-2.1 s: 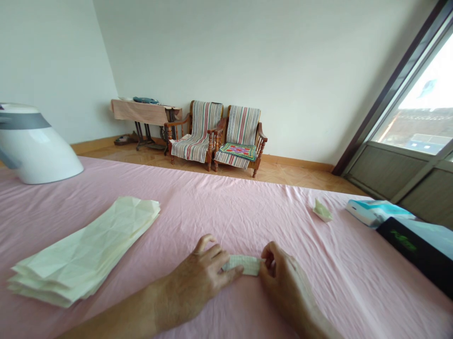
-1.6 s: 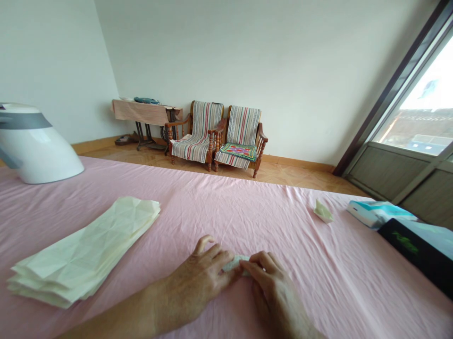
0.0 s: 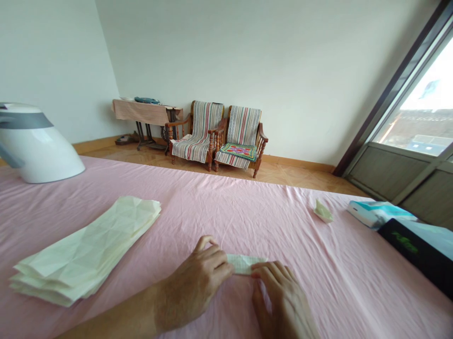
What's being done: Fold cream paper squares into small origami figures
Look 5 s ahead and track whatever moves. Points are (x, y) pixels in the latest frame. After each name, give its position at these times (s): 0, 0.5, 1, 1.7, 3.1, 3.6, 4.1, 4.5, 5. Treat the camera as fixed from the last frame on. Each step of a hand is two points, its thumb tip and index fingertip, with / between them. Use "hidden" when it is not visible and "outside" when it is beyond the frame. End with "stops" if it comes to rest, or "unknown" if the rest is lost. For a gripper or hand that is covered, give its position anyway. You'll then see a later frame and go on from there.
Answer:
cream origami paper boat: (244, 265) (244, 264) (243, 261) (242, 265) (243, 284) (243, 281) (242, 281) (242, 278) (241, 273)
left hand: (226, 273)/(231, 284) (234, 277)/(245, 278) (232, 281)/(234, 288) (218, 260)/(225, 271) (231, 267)/(240, 276) (232, 277)/(235, 288) (231, 273)/(228, 288) (230, 274)/(227, 288) (224, 272)/(233, 278)
right hand: (261, 284)/(250, 280) (258, 291)/(240, 276) (250, 287)/(235, 267) (257, 272)/(259, 250) (263, 274)/(246, 277) (255, 278)/(247, 288) (254, 277)/(245, 288) (254, 277)/(245, 287) (251, 305)/(258, 299)

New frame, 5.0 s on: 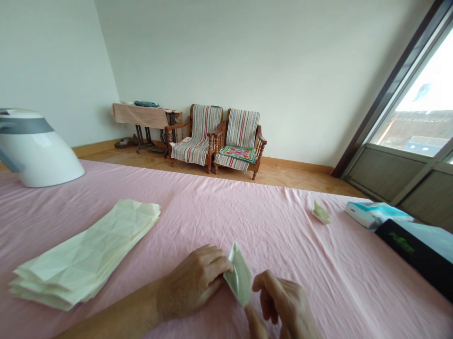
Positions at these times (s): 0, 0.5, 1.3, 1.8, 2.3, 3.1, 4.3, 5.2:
cream origami paper boat: (239, 275) (237, 269) (277, 227) (311, 213) (312, 213) (313, 211) (314, 214) (315, 214)
cream origami paper boat: (321, 214) (321, 214) (321, 214) (321, 214) (321, 214) (321, 214) (330, 210) (332, 210)
left hand: (223, 274)/(231, 280) (226, 274)/(229, 283) (221, 268)/(238, 258) (221, 268)/(238, 265) (221, 267)/(237, 266) (222, 269)/(233, 277) stops
right hand: (250, 307)/(256, 300) (250, 295)/(246, 315) (291, 237)/(287, 241) (322, 217)/(323, 219) (325, 218)/(326, 221) (316, 219)/(319, 222) (338, 217)/(333, 223) (327, 222)/(326, 217)

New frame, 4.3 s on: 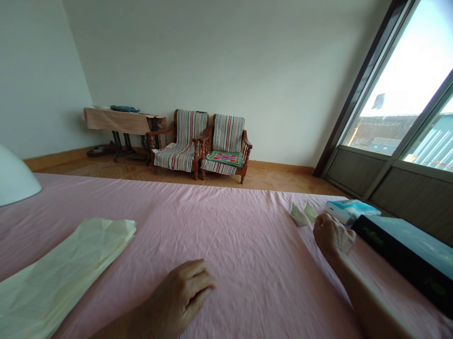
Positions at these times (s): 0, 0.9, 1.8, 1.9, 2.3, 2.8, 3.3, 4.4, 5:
left hand: (206, 291)/(217, 299) (206, 287)/(216, 297) (205, 287)/(216, 297) (206, 286)/(217, 296) (206, 286)/(217, 296) (205, 287)/(216, 297) (205, 288)/(217, 297) (291, 249)/(294, 247) (252, 275)/(259, 277)
right hand: (319, 218)/(316, 224) (310, 224)/(309, 219) (310, 224)/(304, 217) (315, 225)/(310, 216) (317, 224)/(316, 217) (310, 223)/(308, 226) (317, 226)/(319, 216) (308, 223)/(312, 219) (308, 224)/(314, 221)

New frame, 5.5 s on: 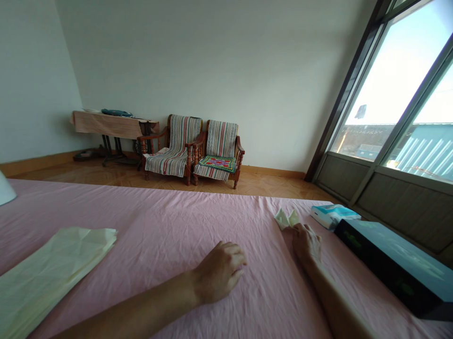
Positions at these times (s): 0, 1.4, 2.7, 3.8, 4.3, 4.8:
creased cream paper sheet: (44, 276) (44, 276) (44, 276) outside hidden hidden
right hand: (289, 230)/(293, 226) (292, 228)/(297, 225) (231, 252)/(236, 268) (226, 261)/(230, 273) (227, 260)/(229, 272) (219, 265)/(212, 261)

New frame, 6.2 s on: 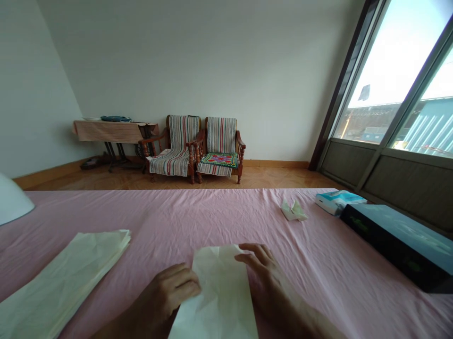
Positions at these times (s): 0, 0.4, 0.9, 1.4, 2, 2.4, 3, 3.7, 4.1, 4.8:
creased cream paper sheet: (219, 294) (215, 299) (212, 280) (217, 278) (216, 277) (216, 279) (215, 279) stops
left hand: (198, 298)/(201, 309) (197, 310)/(198, 323) (204, 298)/(211, 290) (199, 282)/(206, 267) (196, 287)/(203, 291) (193, 290)/(204, 284) (193, 291)/(205, 280) (188, 293)/(204, 280) (188, 293)/(201, 280) (187, 295)/(203, 274)
right hand: (248, 276)/(235, 262) (235, 312)/(233, 313) (233, 284)/(234, 283) (238, 271)/(243, 245) (235, 270)/(240, 245) (236, 272)/(239, 249) (238, 272)/(239, 257) (240, 277)/(234, 266) (240, 279)/(232, 269) (240, 279)/(234, 271)

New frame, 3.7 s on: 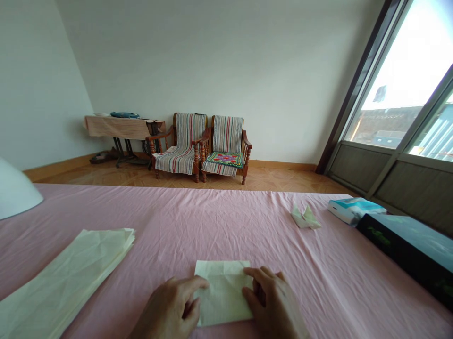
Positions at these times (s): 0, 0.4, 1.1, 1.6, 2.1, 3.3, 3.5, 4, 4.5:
left hand: (193, 302)/(209, 288) (193, 301)/(206, 287) (192, 303)/(209, 281) (187, 310)/(209, 296) (189, 310)/(210, 296) (213, 306)/(224, 286) (205, 293)/(221, 284) (201, 291)/(218, 286) (207, 305)/(217, 288)
right hand: (248, 288)/(242, 274) (249, 290)/(240, 278) (248, 290)/(241, 280) (247, 290)/(243, 280) (245, 289)/(242, 281) outside/(219, 302) outside/(215, 301) outside/(197, 325) outside/(206, 317)

